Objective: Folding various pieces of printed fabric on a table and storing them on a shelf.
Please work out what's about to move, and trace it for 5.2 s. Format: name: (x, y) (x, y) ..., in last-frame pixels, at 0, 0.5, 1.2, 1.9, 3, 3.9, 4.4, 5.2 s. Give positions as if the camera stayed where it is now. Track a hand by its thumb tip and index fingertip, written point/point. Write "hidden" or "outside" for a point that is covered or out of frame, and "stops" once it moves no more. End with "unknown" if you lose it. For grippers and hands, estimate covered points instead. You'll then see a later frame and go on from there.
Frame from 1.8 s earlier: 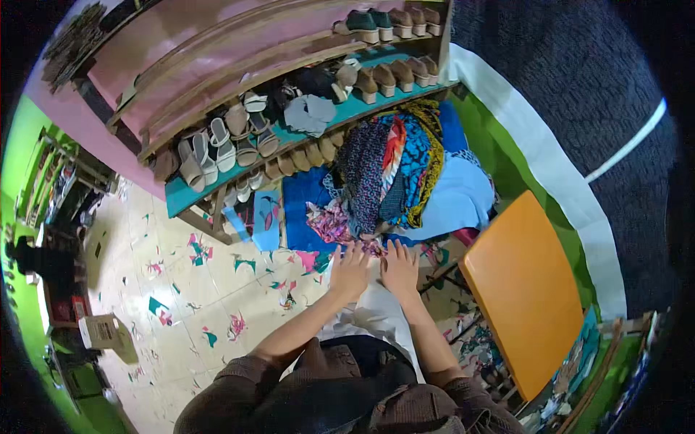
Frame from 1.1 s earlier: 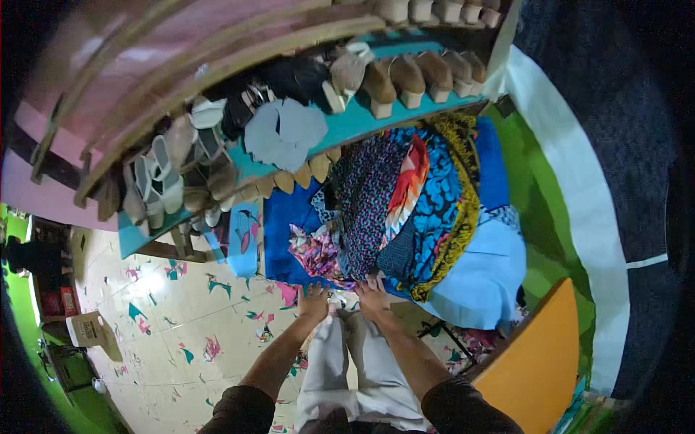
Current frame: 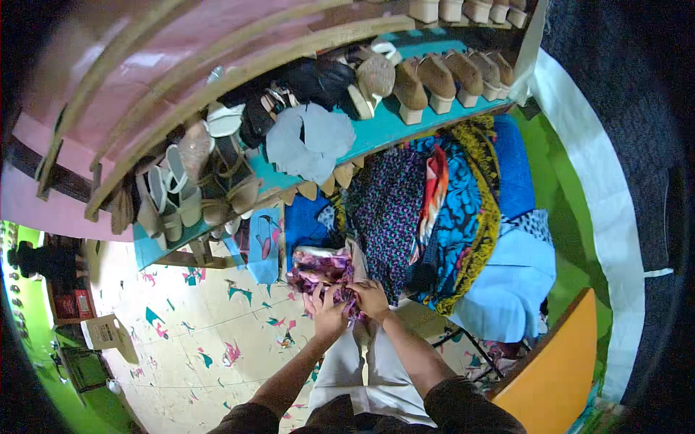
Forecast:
pink floral fabric: (324, 277) (324, 329) stops
blue fabric with yellow flowers and border: (462, 212) (442, 198) (434, 183) (431, 191) (464, 243) (480, 178) (453, 194) (453, 194)
dark purple floral fabric: (388, 215) (381, 221) (325, 227) stops
colorful zigzag fabric: (432, 197) (412, 199) (298, 255) stops
light blue fabric with leopard print: (510, 277) (510, 277) (510, 277) (475, 276) (512, 320) (516, 258) (489, 263) (501, 266)
left hand: (348, 306)/(348, 301) (387, 270)/(385, 264) (394, 272)/(389, 249) (382, 267)/(377, 250) (517, 231)/(521, 226) (537, 204)/(529, 172) (499, 236)/(496, 206) (476, 284)/(484, 252)
right hand: (356, 297)/(348, 282) (434, 257)/(433, 242) (426, 271)/(440, 256) (428, 247)/(435, 244) (580, 268)/(598, 251) (590, 207)/(596, 193) (539, 247)/(551, 233) (489, 277)/(502, 259)

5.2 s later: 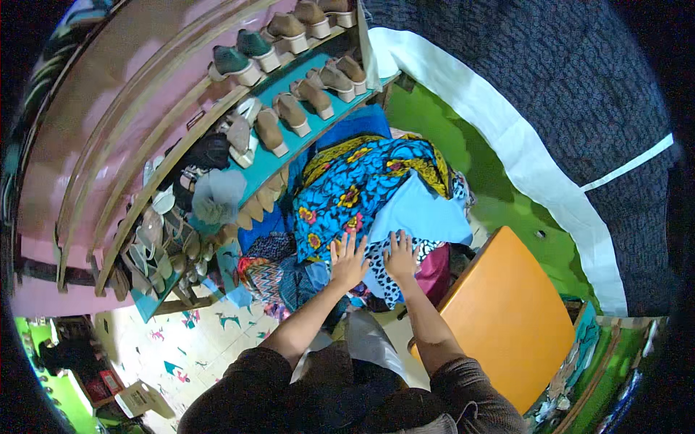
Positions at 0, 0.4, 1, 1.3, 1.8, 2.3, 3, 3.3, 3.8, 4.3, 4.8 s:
teal plaid fabric: (298, 284) (298, 284) (298, 284) (298, 284) (318, 290) (299, 295) (323, 228) (382, 206) (377, 200) (388, 188) (378, 187)
pink floral fabric: (277, 310) (277, 310) (277, 310) (277, 310) (306, 321) (291, 332) (307, 329) (365, 295) (359, 276) (357, 270) (357, 270)
dark purple floral fabric: (271, 246) (271, 246) (271, 246) (271, 246) (271, 246) (270, 263) (293, 116) (362, 107) (356, 136) (381, 240) (381, 240)
colorful zigzag fabric: (261, 278) (261, 278) (261, 278) (261, 278) (278, 274) (275, 289) (273, 228) (328, 204) (312, 194) (360, 173) (360, 173)
light blue denim fabric: (320, 278) (320, 278) (320, 278) (320, 278) (348, 271) (331, 264) (430, 145) (448, 143) (432, 160) (433, 154) (433, 154)
left hand: (368, 261)/(364, 236) (298, 300)/(288, 278) (280, 344)/(263, 321) (289, 321)/(273, 302) (305, 284)/(291, 288) (286, 295)/(294, 295) (300, 233)/(304, 227) (351, 213)/(349, 205) (337, 202)/(336, 197) (374, 213)/(373, 188) (350, 198)/(325, 163)
right hand: (385, 251)/(394, 233) (351, 292)/(362, 275) (316, 334)/(328, 313) (330, 317)/(347, 297) (346, 298)/(355, 297) (327, 301)/(318, 298) (364, 269)/(375, 261) (414, 213)/(425, 216) (426, 219)/(448, 212) (387, 217)/(404, 199) (420, 201)/(424, 196)

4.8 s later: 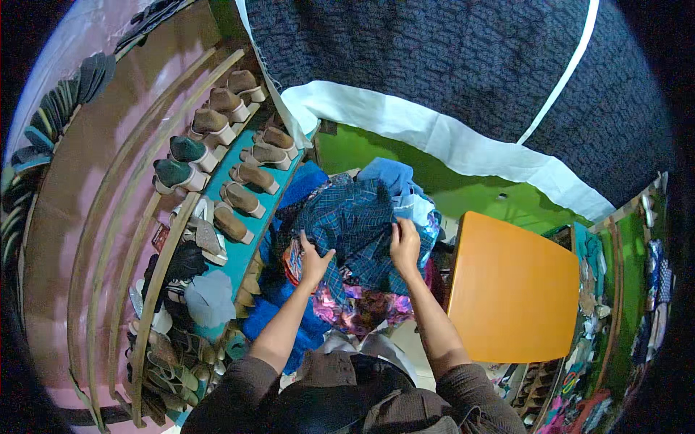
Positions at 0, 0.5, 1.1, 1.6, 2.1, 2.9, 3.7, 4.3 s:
teal plaid fabric: (353, 230) (413, 216) (532, 266) (503, 290) (503, 289) (545, 266) (545, 268) (513, 295)
left hand: (333, 250)/(298, 229) (420, 245)/(430, 228) (448, 280)/(448, 250) (476, 342)/(483, 319) (490, 307)/(481, 292) (530, 257)/(526, 237) (517, 293)/(527, 282) (482, 322)/(461, 316)
right hand: (395, 225)/(396, 220) (412, 233)/(418, 223) (563, 269)/(573, 256) (499, 349)/(501, 340) (512, 320)/(521, 307) (584, 239)/(586, 235) (578, 286)/(576, 283) (549, 293)/(550, 287)

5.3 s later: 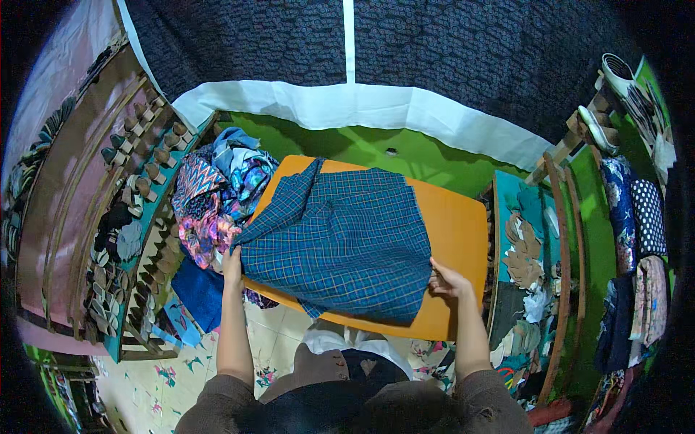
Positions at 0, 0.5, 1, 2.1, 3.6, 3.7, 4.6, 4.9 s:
teal plaid fabric: (342, 241) (340, 241) (350, 231) (369, 221) (382, 180) (392, 178) (349, 269) (353, 271)
left hand: (239, 245)/(242, 240) (259, 242)/(258, 233) (253, 226)/(258, 228) (257, 205)/(257, 206) (244, 83)/(248, 86) (247, 77)/(251, 79) (228, 239)/(227, 244) (256, 200)/(253, 207)
right hand: (432, 262)/(426, 272) (436, 210)/(431, 206) (449, 276)/(447, 279) (463, 282)/(458, 279) (542, 183)/(541, 179) (551, 181)/(550, 176) (486, 330)/(483, 329) (488, 293)/(487, 298)

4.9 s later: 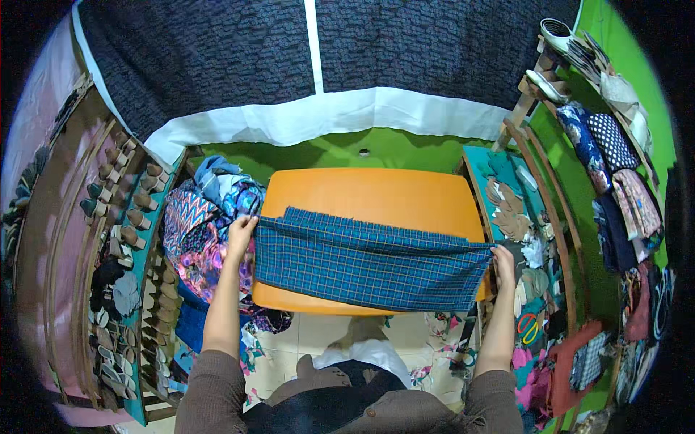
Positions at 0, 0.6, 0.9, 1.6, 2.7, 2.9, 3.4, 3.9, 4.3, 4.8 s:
teal plaid fabric: (367, 263) (373, 253) (373, 253) (377, 234) (381, 238) (390, 222) (375, 184) (354, 247) (348, 248) (348, 244)
left hand: (257, 217)/(254, 226) (366, 273)/(365, 254) unknown
right hand: (492, 248)/(493, 253) (399, 271)/(400, 255) (451, 259)/(460, 247) (459, 200)/(464, 189) (400, 253)/(403, 251) (431, 225)/(434, 221) (423, 214)/(421, 209) (393, 276)/(391, 281) (393, 227)/(389, 229) (386, 203)/(382, 203)

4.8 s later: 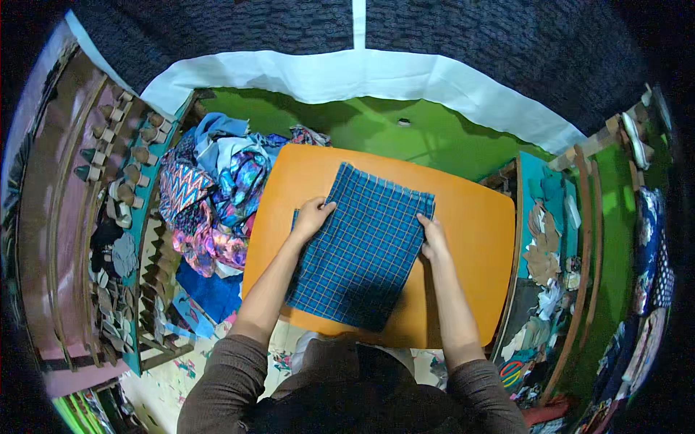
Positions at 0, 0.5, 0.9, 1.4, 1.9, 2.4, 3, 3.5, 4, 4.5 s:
teal plaid fabric: (362, 247) (348, 234) (349, 237) (349, 246) (343, 248) (339, 262) (349, 253) (347, 250) (344, 259) (337, 263)
left hand: (333, 204)/(329, 208) (309, 219)/(305, 221) (305, 259)/(299, 261) (294, 294)/(289, 290) (311, 322)/(319, 298) (287, 309)/(293, 301) (342, 230)/(337, 209) (323, 265)/(320, 240) (304, 274)/(320, 261) (315, 273)/(312, 261)
right hand: (418, 213)/(414, 208) (392, 198)/(388, 198) (397, 247)/(396, 245) (395, 281)/(398, 280) (356, 320)/(358, 298) (381, 325)/(372, 309) (386, 233)/(396, 215) (391, 239)/(400, 221) (392, 268)/(395, 271) (354, 284)/(362, 275)

